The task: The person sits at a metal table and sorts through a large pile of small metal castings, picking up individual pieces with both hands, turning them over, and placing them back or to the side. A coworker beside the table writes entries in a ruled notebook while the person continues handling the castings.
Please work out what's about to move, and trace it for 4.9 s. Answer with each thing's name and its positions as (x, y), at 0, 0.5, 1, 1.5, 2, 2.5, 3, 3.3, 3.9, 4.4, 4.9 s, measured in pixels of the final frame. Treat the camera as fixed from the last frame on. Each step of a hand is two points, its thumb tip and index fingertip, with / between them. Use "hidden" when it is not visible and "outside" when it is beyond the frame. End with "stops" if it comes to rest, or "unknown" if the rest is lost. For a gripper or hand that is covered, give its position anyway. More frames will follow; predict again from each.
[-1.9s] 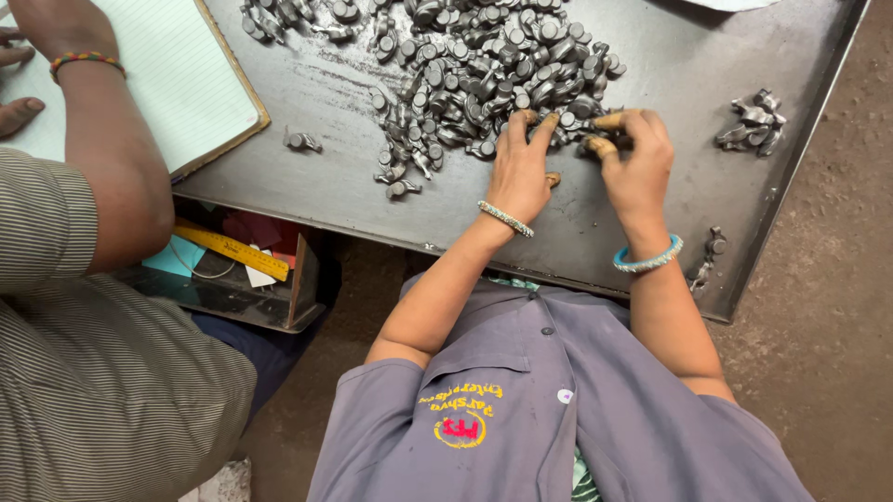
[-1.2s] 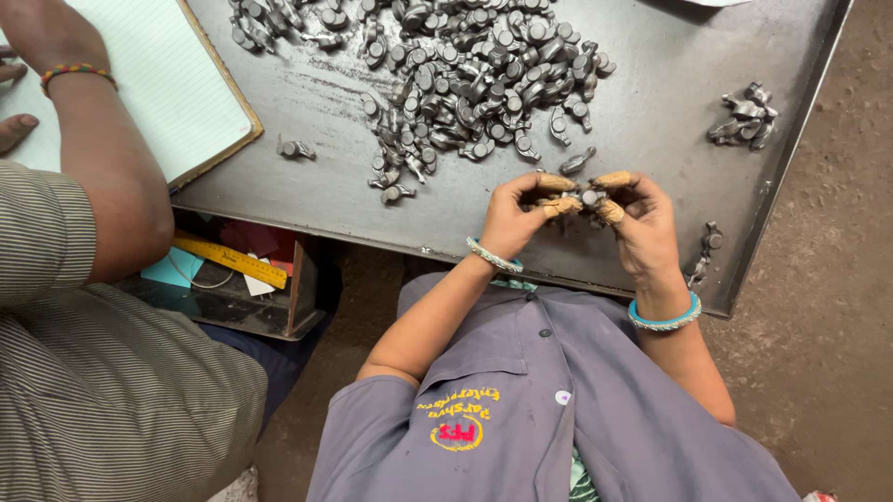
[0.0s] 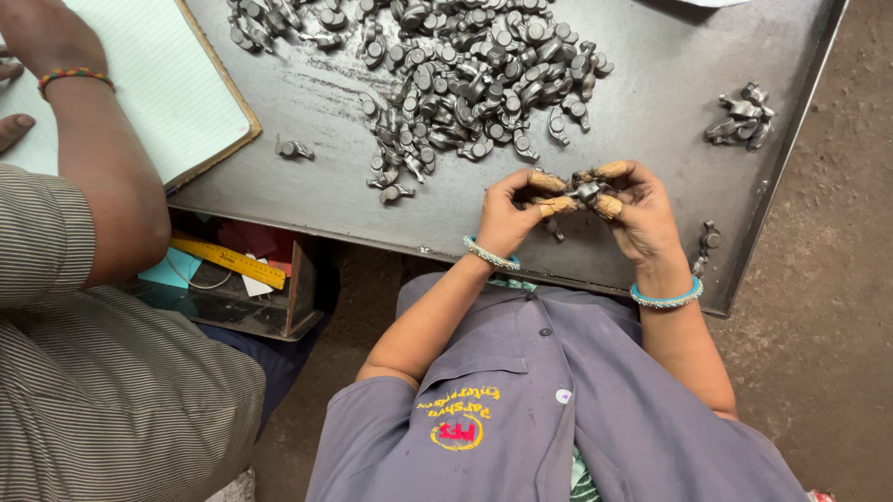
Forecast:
small metal casting: (553, 227) (553, 227) (553, 227) (553, 227) (553, 227) (553, 227) (543, 222) (568, 198) hidden hidden hidden
small metal casting: hidden hidden (524, 165) (542, 171) (536, 175) (561, 188) hidden hidden hidden hidden hidden
small metal casting: hidden hidden hidden hidden hidden hidden hidden hidden (582, 196) (568, 208) hidden
left hand: (559, 200)/(560, 182) (527, 184)/(529, 146) (520, 175)/(527, 140) (532, 193)/(526, 157) (518, 189)/(511, 150) (535, 188)/(542, 158) (493, 139)/(476, 67) (508, 159)/(495, 94) (564, 211)/(560, 185) (552, 196)/(551, 188) (551, 162)/(545, 157)
right hand: (599, 198)/(605, 173) (624, 145)/(643, 116) (576, 193)/(586, 172) (607, 176)/(617, 141) (544, 175)/(555, 162) (575, 173)/(579, 160) (536, 233)/(543, 212) (580, 202)/(585, 183) (595, 191)/(591, 175) (578, 204)/(579, 201) (647, 13)/outside

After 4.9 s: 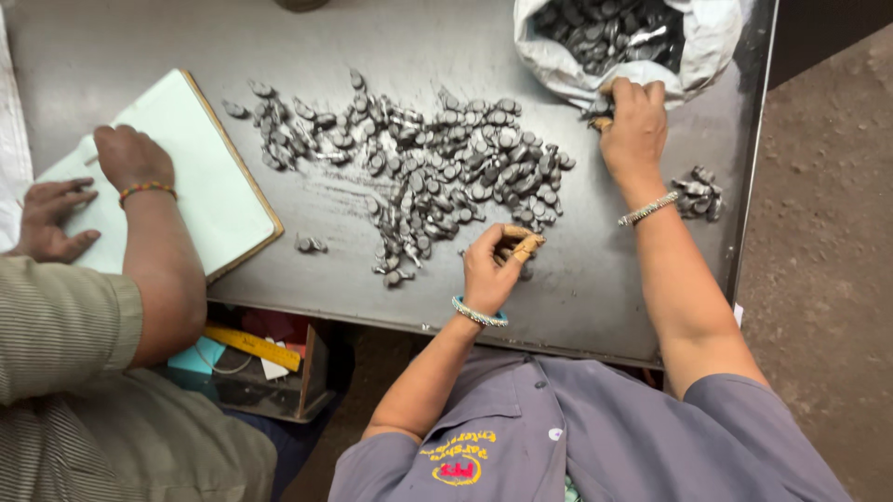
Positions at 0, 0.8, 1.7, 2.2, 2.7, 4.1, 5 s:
white woven sack of castings: (625, 42) (627, 22) outside (598, 16) stops
large pile of metal castings: (446, 167) (446, 167) (446, 167) (431, 175) (437, 169) (481, 214) (485, 200)
left hand: (533, 242)/(528, 238) outside outside (340, 61)/(264, 37) (325, 95)/(318, 83) (479, 127)/(474, 103) (450, 315)/(415, 241)
right hand: (602, 117)/(609, 95) (675, 42)/(698, 47) outside (651, 98)/(675, 68) (570, 138)/(579, 123) (540, 225)/(547, 167) (519, 320)/(515, 276)

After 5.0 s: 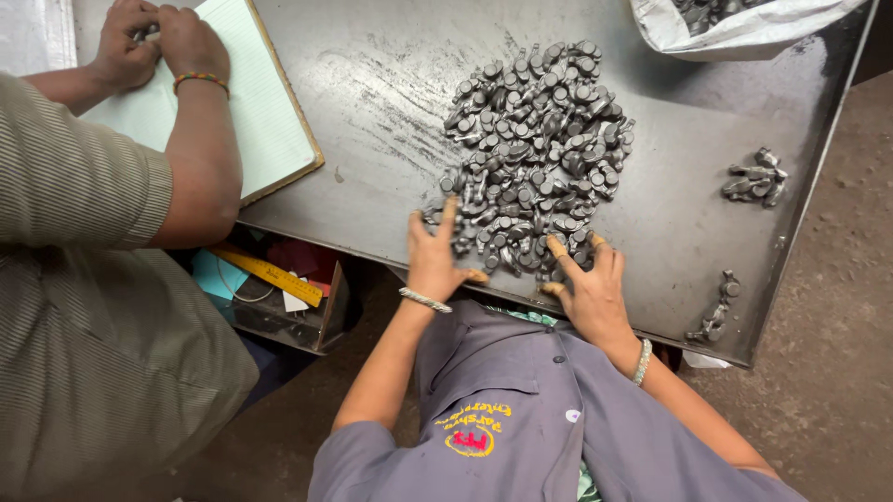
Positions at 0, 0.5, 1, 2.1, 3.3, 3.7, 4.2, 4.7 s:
large pile of metal castings: (534, 156) (547, 132) stops
small metal casting: hidden hidden (582, 234) (626, 222) hidden hidden hidden hidden
small metal casting: hidden (526, 255) (526, 255) (578, 230) hidden hidden hidden hidden
small metal casting: hidden hidden hidden hidden (584, 229) (594, 231) (621, 235) hidden
left hand: (475, 274)/(452, 194) (508, 216)/(482, 146) (525, 266)/(510, 223) (587, 247)/(578, 208) (533, 211)/(535, 205) (538, 225)/(540, 213) (558, 241)/(555, 223) (554, 239)/(555, 226)
right hand: (546, 287)/(551, 241) (570, 234)/(575, 193) (587, 244)/(587, 217) (643, 225)/(658, 206) (622, 207)/(644, 186) (586, 239)/(606, 225) (635, 230)/(615, 221) (604, 242)/(622, 209)

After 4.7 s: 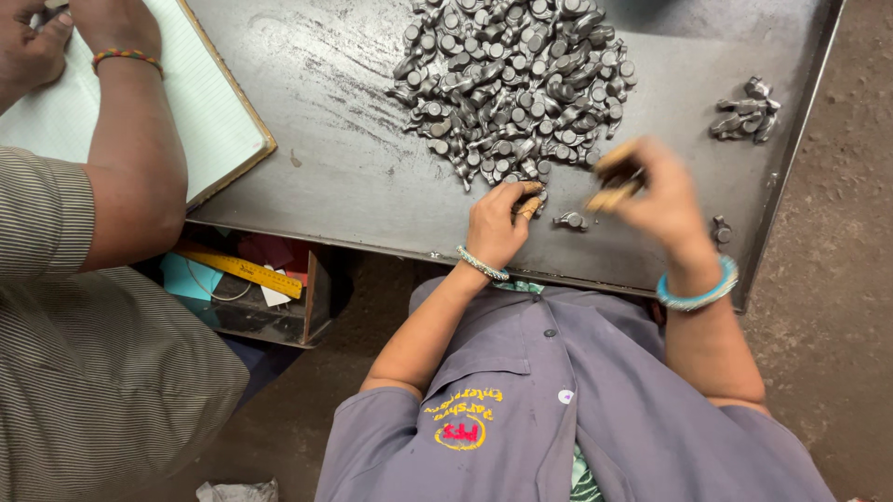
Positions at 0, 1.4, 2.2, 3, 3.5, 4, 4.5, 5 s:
small metal casting: hidden hidden hidden (525, 167) (560, 197) hidden hidden hidden
left hand: (536, 201)/(536, 186) (538, 212)/(525, 176) (541, 202)/(547, 186) (510, 185)/(499, 161) (538, 188)/(540, 176) (504, 183)/(491, 164) (510, 206)/(504, 181) (508, 203)/(507, 180)
right hand: (588, 200)/(604, 162) (554, 196)/(564, 186) (573, 195)/(572, 186) (546, 168)/(549, 149) (573, 184)/(563, 184) (547, 165)/(565, 124) (548, 210)/(554, 196) (547, 219)/(567, 199)

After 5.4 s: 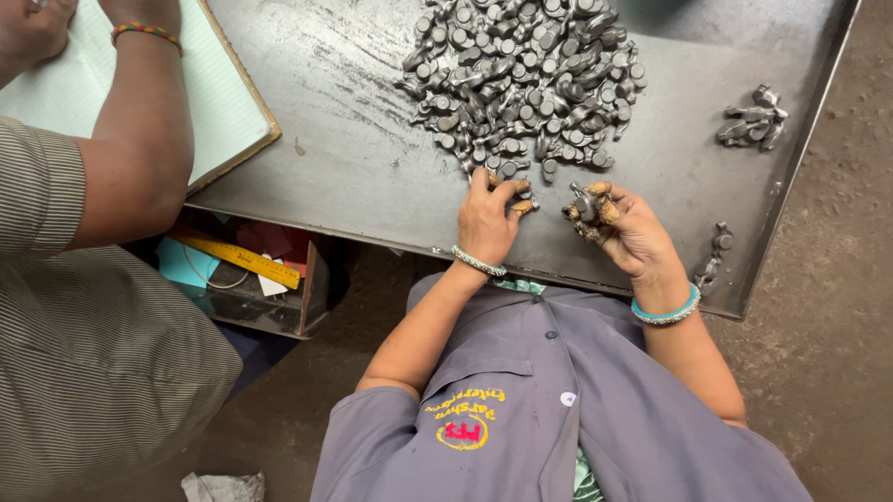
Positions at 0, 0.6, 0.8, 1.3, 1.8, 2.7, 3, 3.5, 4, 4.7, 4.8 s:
small metal casting: hidden hidden hidden (552, 170) (602, 201) hidden hidden hidden hidden hidden hidden
small metal casting: hidden hidden hidden hidden hidden (558, 161) (584, 192) (569, 224) hidden hidden hidden
small metal casting: (525, 194) (528, 201) (519, 196) (522, 194) (532, 199) (550, 206) (550, 206) (550, 206) (546, 203) (580, 204) (577, 210)
left hand: (524, 206)/(524, 185) (523, 210)/(518, 187) (524, 209)/(514, 185) (528, 211)/(518, 181) (535, 209)/(530, 188) (524, 208)/(505, 160) (522, 201)/(511, 168) (528, 192)/(527, 179) (511, 193)/(509, 166) (555, 214)/(556, 200) (556, 212)/(556, 200)
right hand: (605, 198)/(592, 189) (558, 180)/(571, 152) (543, 189)/(556, 167) (548, 191)/(549, 167) (622, 198)/(609, 182) (573, 174)/(561, 150) (576, 201)/(594, 180) (585, 223)/(579, 206) (538, 216)/(554, 194) (596, 200)/(586, 188) (590, 204)/(582, 195)

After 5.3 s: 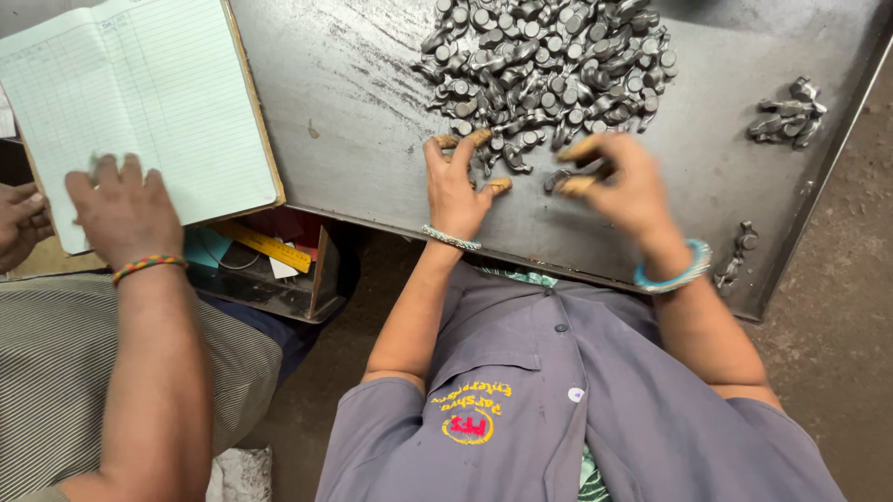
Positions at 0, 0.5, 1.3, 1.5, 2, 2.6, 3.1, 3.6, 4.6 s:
small metal casting: (557, 180) (592, 185) hidden hidden hidden hidden hidden hidden hidden
small metal casting: hidden (556, 181) (590, 204) (584, 220) hidden hidden hidden hidden hidden
small metal casting: hidden hidden (576, 176) (576, 176) (575, 181) (592, 199) hidden hidden hidden
small metal casting: hidden hidden (542, 166) (542, 166) (540, 173) (540, 182) (568, 202) (609, 195) hidden
left hand: (504, 183)/(480, 134) (550, 207)/(539, 162) (564, 213)/(566, 196) (552, 214)/(552, 194) (538, 208)/(530, 157) (541, 207)/(538, 165) (568, 220)/(571, 182) (579, 202)/(592, 172) (547, 209)/(537, 139)
right hand: (566, 184)/(573, 155) (610, 179)/(611, 163) (605, 197)/(598, 192) (594, 212)/(596, 206) (590, 190)/(591, 171) (607, 205)/(606, 190) (621, 164)/(650, 131) (631, 196)/(626, 182) (574, 167)/(557, 122)

